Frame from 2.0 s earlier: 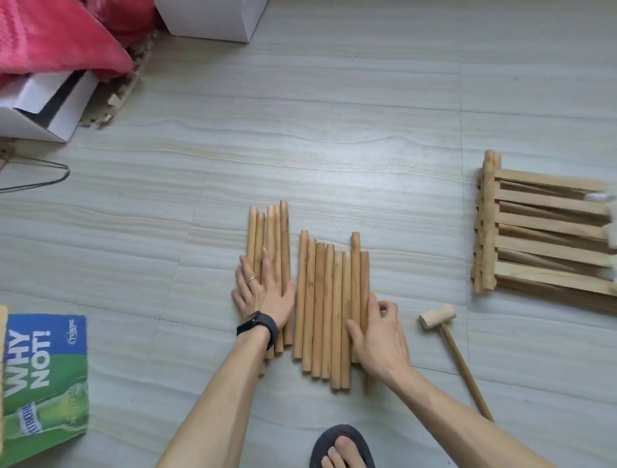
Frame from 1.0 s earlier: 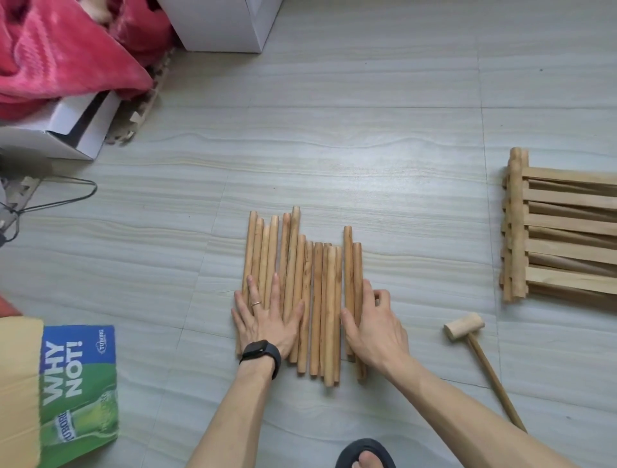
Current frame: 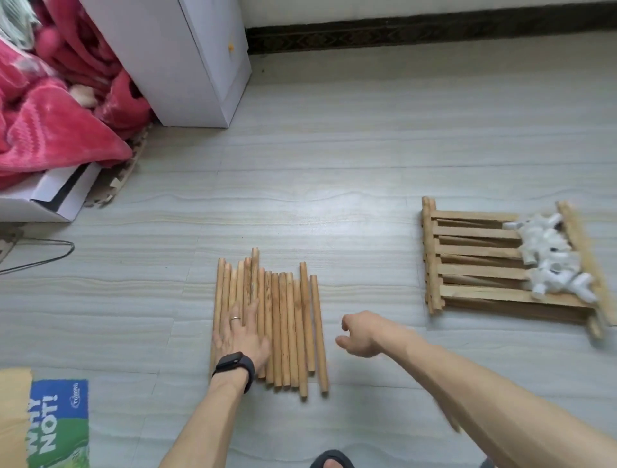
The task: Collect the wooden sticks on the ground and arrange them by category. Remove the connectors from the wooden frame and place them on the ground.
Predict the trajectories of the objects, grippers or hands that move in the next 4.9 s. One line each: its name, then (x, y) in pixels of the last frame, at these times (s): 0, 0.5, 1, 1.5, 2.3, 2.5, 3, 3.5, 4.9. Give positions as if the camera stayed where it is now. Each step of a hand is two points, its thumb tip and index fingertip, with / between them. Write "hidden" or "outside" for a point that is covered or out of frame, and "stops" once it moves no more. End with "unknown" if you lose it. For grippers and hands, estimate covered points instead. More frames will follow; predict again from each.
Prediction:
small wooden mallet: (451, 420) (451, 420) (451, 420) (477, 354) outside outside outside stops
slatted wooden panel: (506, 259) (506, 259) (506, 259) (506, 259) (506, 259) (506, 259) (467, 262) (467, 283) (463, 280)
stack of slatted wooden panels: (509, 269) (509, 269) (509, 269) (509, 269) (509, 269) (509, 269) (480, 273) (482, 293) (481, 289)
bunch of white plastic connectors: (551, 257) (551, 257) (551, 257) (551, 257) (551, 257) (551, 257) (536, 266) (538, 287) (505, 284)
left hand: (265, 333)/(253, 297) (484, 284)/(488, 231) (397, 347)/(393, 317) (380, 366)/(383, 326) (458, 319)/(478, 293) (462, 318)/(488, 287) (442, 325)/(448, 291) (510, 319)/(512, 281) (502, 305)/(492, 280)
right hand: (340, 333)/(347, 324) (582, 304)/(580, 292) (464, 379)/(464, 365) (469, 376)/(474, 373) outside outside (595, 341)/(585, 340) (557, 336)/(580, 315) (505, 293)/(503, 288)

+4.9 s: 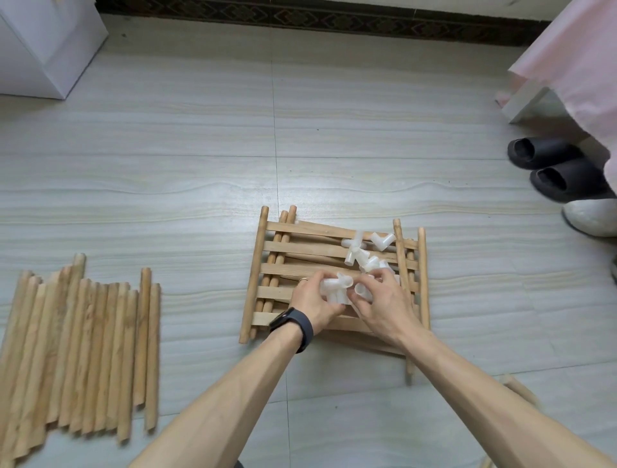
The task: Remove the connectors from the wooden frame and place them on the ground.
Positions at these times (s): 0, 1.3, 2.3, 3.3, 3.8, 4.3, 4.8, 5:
bunch of white plastic connectors: (351, 282) outside (373, 265) (359, 269) (218, 360) outside outside outside
left hand: (345, 305)/(338, 278) outside (327, 289)/(333, 252) (352, 273)/(362, 264) (174, 360)/(169, 365) outside (119, 371)/(125, 365) (225, 306)/(228, 293)
right hand: (349, 292)/(350, 286) outside/(85, 451) (382, 297)/(407, 274) (362, 289)/(361, 253) (238, 383)/(232, 330) outside/(116, 443) (255, 329)/(254, 317) (353, 283)/(352, 275)

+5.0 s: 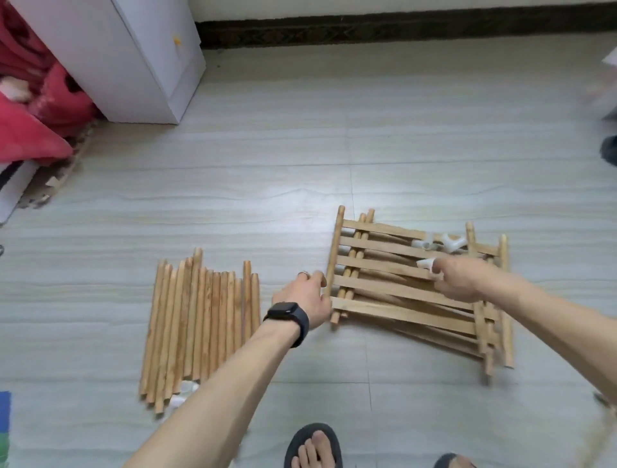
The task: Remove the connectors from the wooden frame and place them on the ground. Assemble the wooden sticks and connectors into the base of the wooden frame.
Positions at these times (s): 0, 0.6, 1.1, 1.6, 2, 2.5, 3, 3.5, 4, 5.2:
slatted wooden panel: (407, 275) (407, 275) (407, 275) (407, 275) (407, 275) (407, 275) (404, 273) (440, 276) (596, 359) (381, 294)
stack of slatted wooden panels: (424, 286) (424, 286) (424, 286) (424, 286) (424, 286) (424, 286) (424, 286) (444, 288) (597, 374) (546, 346)
bunch of white plastic connectors: (183, 398) (183, 398) (183, 398) (183, 398) (209, 431) (203, 421) stops
left hand: (324, 292)/(323, 281) (447, 265)/(428, 247) (423, 261)/(419, 248) (268, 335)/(256, 323) (210, 427)/(212, 406) (237, 395)/(239, 378) (332, 291)/(315, 279) (383, 295)/(367, 271) (492, 354)/(493, 338) (310, 332)/(301, 331)
right hand: (435, 279)/(432, 272) (448, 248)/(455, 235) (433, 230)/(445, 230) (394, 241)/(403, 251) (252, 403)/(252, 398) (272, 427)/(253, 402) (469, 299)/(485, 294) (509, 330)/(528, 345) outside (454, 344)/(459, 339)

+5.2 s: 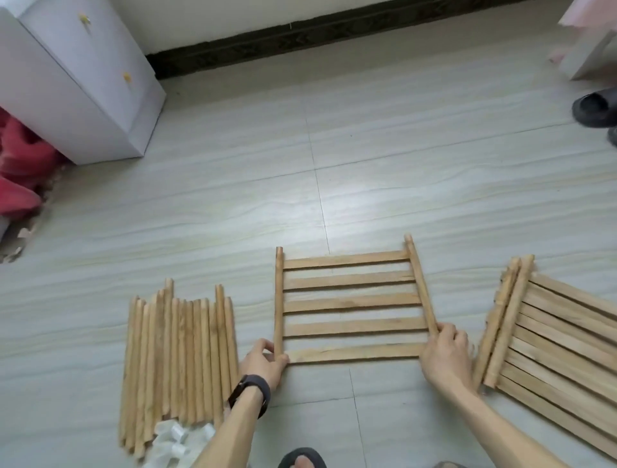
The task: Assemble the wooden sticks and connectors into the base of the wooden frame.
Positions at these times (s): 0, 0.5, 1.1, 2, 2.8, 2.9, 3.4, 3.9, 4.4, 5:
slatted wooden panel: (352, 303) (358, 324) (348, 346) stops
white three-way connector: hidden hidden hidden (287, 314) (311, 287) (315, 280) (287, 272) stops
left hand: (285, 353)/(276, 354) (293, 377)/(283, 375) (260, 403)/(247, 394) (281, 315)/(273, 309) (299, 308)/(277, 286) (300, 314)/(271, 293) (289, 315)/(276, 297) stops
right hand: (437, 344)/(443, 337) (454, 362)/(456, 356) (386, 367)/(384, 335) (292, 307)/(287, 313) (299, 278)/(305, 278) (297, 270)/(307, 270) (275, 264)/(281, 267) (273, 267)/(277, 270) (278, 262)/(293, 279) (279, 268)/(277, 271)

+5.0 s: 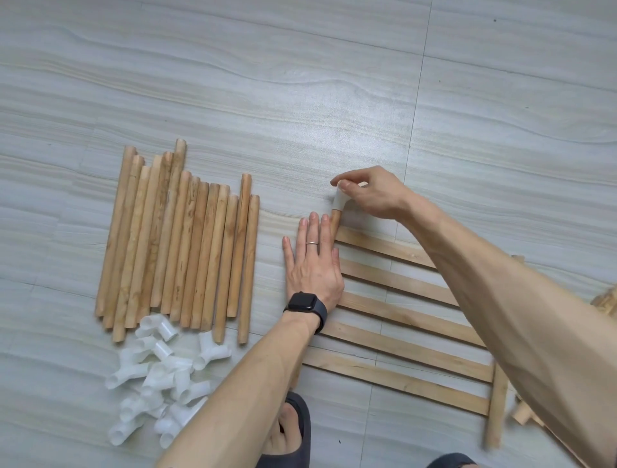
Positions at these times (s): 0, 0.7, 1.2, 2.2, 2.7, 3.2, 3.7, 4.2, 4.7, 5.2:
white three-way connector: (342, 196) (344, 196) (343, 199) (334, 198) (334, 206) (353, 200) (362, 201) (357, 201) (353, 199) (352, 192)
right hand: (340, 183)/(332, 185) (335, 187)/(338, 191) (348, 184)/(343, 189) (342, 186)/(344, 193) (339, 190)/(336, 196) (360, 211)/(360, 183) (363, 200)/(360, 204) (360, 195)/(350, 194) (360, 193)/(357, 193) (338, 203)/(342, 187)

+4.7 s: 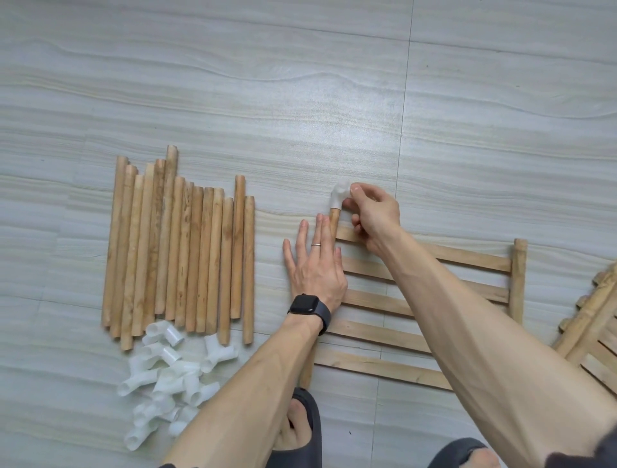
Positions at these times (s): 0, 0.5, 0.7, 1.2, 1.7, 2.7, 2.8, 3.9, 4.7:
white three-way connector: (340, 195) (338, 189) (339, 191) (343, 191) (334, 189) (353, 181) stops
white three-way connector: hidden hidden hidden hidden hidden hidden (164, 340) (442, 247) (511, 202)
left hand: (334, 248)/(321, 216) (333, 248)/(321, 216) (333, 250)/(320, 218) (333, 250)/(320, 218) (332, 250)/(318, 218) (218, 303)/(209, 275) (179, 341)/(154, 318) (417, 222)/(413, 240) (341, 261)/(324, 229)
right hand: (353, 186)/(350, 186) (332, 198)/(336, 181) (331, 199)/(334, 194) (344, 196)/(340, 180) (327, 198)/(324, 193) (378, 269)/(383, 232) (373, 276)/(375, 240) (432, 286)/(433, 248) (516, 197)/(514, 187)

